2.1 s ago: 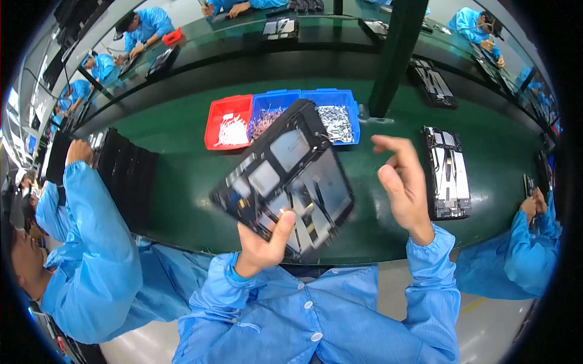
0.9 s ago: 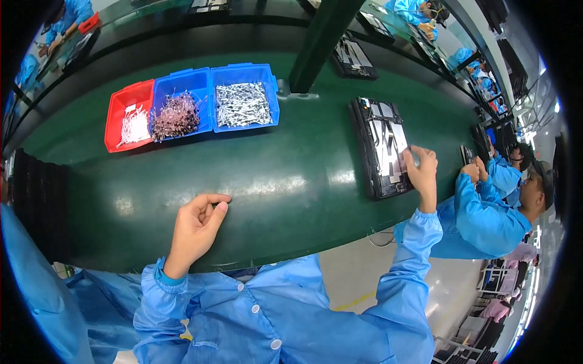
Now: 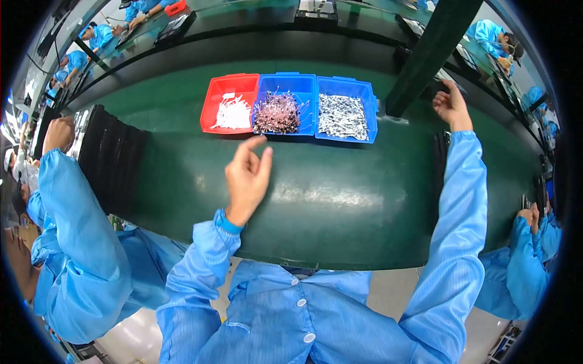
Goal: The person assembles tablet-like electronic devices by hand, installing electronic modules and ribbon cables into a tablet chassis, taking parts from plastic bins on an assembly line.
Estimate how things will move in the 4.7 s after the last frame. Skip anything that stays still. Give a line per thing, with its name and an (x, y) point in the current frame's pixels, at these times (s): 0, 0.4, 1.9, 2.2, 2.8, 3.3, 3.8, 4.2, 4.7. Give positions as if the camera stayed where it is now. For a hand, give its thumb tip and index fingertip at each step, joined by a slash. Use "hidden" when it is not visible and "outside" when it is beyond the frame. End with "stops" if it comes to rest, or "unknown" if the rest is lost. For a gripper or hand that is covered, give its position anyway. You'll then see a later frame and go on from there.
black tablet chassis with silver panel: (441, 173) (441, 173) (441, 173) (452, 183) (462, 175) (455, 179) (465, 177) stops
black tablet chassis with silver panel: (439, 78) (452, 117) (367, 222) (367, 222) (367, 222) (367, 222) (367, 222) (363, 221) (347, 239)
left hand: (271, 154)/(264, 142) (257, 139)/(247, 129) (221, 123)/(222, 119) (226, 124)/(226, 120) (229, 126)/(228, 122) (228, 127)/(227, 123) (222, 124)/(224, 119) (326, 210)/(328, 204) (334, 234)/(335, 227)
right hand: (442, 78)/(444, 88) (477, 133)/(472, 139) (427, 236)/(459, 190) (435, 209)/(465, 161) (446, 184)/(479, 154) (435, 178)/(475, 159) (460, 170)/(494, 150) (395, 173)/(396, 163) (383, 188)/(392, 198)

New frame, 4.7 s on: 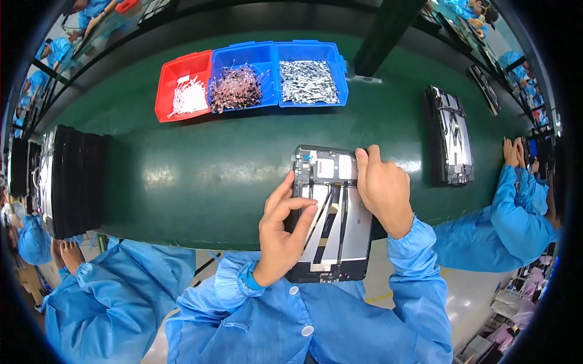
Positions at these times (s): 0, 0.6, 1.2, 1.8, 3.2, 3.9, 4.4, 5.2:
left hand: (315, 210)/(315, 203) (314, 203)/(312, 198) (306, 194)/(305, 188) (288, 192)/(287, 185) (288, 184)/(284, 184) (286, 189)/(282, 187) (290, 184)/(286, 180) (290, 177)/(285, 174)
right hand: (361, 153)/(372, 163) (363, 155)/(368, 154) (355, 154)/(368, 144) (308, 201)/(312, 191) (306, 191)/(310, 187) (305, 192)/(307, 187) (313, 189)/(318, 186) (318, 87)/(322, 85)

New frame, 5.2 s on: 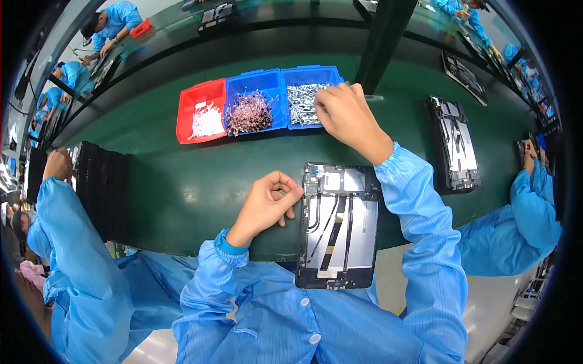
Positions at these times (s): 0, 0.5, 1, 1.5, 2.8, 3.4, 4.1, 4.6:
black tablet chassis with silver panel: (339, 226) (339, 226) (339, 226) (339, 226) (265, 172) (271, 169) (279, 172) (282, 172)
thin silver button strip: hidden (307, 182) (308, 186) (304, 195) (369, 186) (299, 226) (304, 227) (306, 226)
left hand: (301, 192)/(296, 190) (301, 190)/(294, 186) (306, 191)/(304, 190) (296, 189)/(297, 194) (282, 218)/(272, 207) (287, 206)/(274, 187) (289, 208)/(273, 182) (292, 208)/(277, 183)
right hand: (322, 108)/(325, 107) (316, 186)/(318, 182) (311, 180)/(309, 177) (317, 194)/(317, 191) (374, 189)/(376, 185) (306, 223)/(307, 221) (308, 228)/(315, 226) (309, 226)/(318, 225)

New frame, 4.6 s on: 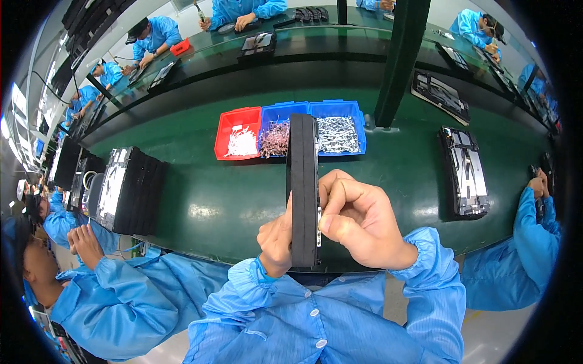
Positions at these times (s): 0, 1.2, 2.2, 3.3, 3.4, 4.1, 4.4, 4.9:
black tablet chassis with silver panel: (305, 191) (309, 188) (473, 164) (466, 165) stops
black tablet chassis with silver panel: (441, 96) (441, 96) (441, 96) (385, 77) (382, 77) (393, 82) (433, 112) (409, 203)
small ribbon cable with pink tab: hidden hidden hidden hidden hidden hidden (262, 154) (249, 152)
left hand: (310, 222)/(300, 198) (316, 221)/(299, 192) (333, 214)/(328, 194) (321, 217)/(324, 207) (321, 217)/(323, 207) (265, 169)/(259, 159) (261, 160)/(257, 153) (247, 158)/(246, 152)
right hand: (322, 227)/(329, 227) (327, 241)/(330, 201) (502, 197)/(489, 200) (403, 107)/(421, 102) (401, 106)/(418, 102) (431, 78)/(427, 84) (457, 119)/(451, 128) (414, 251)/(411, 263)

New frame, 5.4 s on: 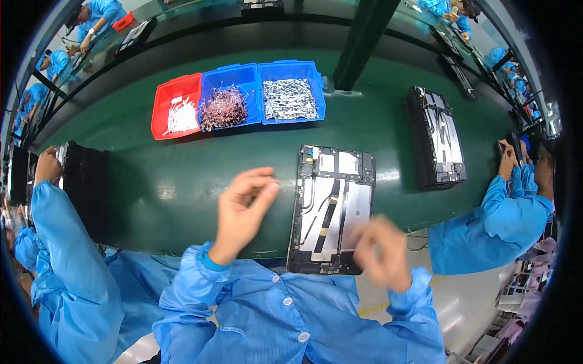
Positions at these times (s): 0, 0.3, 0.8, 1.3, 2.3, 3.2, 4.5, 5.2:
black tablet chassis with silver panel: (332, 209) (328, 212) (306, 226) stops
small ribbon cable with pink tab: (278, 182) (308, 194) (272, 204) (275, 206) (271, 199) (270, 201) hidden hidden
left hand: (273, 188)/(274, 182) (304, 201)/(304, 193) (266, 209)/(267, 201) (265, 211)/(268, 202) (265, 200)/(263, 199) (265, 202)/(262, 201) (272, 192)/(265, 193) (267, 170)/(270, 171)
right hand: (357, 245)/(356, 231) (363, 163)/(366, 157) (328, 179)/(334, 157) (288, 215)/(287, 207) (281, 207)/(287, 203) (283, 208)/(284, 201) (311, 107)/(309, 106) (297, 149)/(294, 143)

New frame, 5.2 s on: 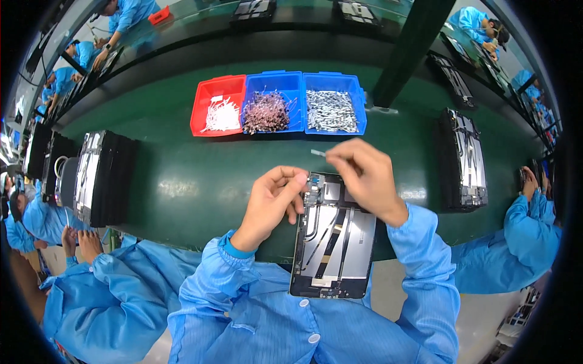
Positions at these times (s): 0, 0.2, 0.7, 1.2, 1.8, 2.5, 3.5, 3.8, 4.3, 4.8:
black tablet chassis with silver panel: (334, 234) (334, 234) (334, 234) (334, 234) (337, 240) (305, 180) (305, 173) (306, 175) (309, 176) (311, 179)
thin silver button strip: (319, 153) (313, 182) (309, 188) (345, 179) (367, 202) (350, 230) (336, 228) (335, 227) (338, 228) (342, 228)
left hand: (304, 178)/(306, 180) (306, 175)/(309, 178) (298, 180)/(308, 184) (214, 117)/(215, 113) (319, 232)/(312, 214) (295, 205)/(284, 174) (307, 207)/(286, 172) (308, 207)/(285, 174) stops
right hand: (335, 161)/(333, 155) (333, 192)/(326, 187) (323, 189)/(322, 182) (349, 182)/(350, 180) (370, 203)/(370, 203) (356, 231)/(359, 227) (340, 230)/(346, 225) (339, 230)/(346, 229) (343, 227)/(348, 226) (346, 215)/(347, 204)

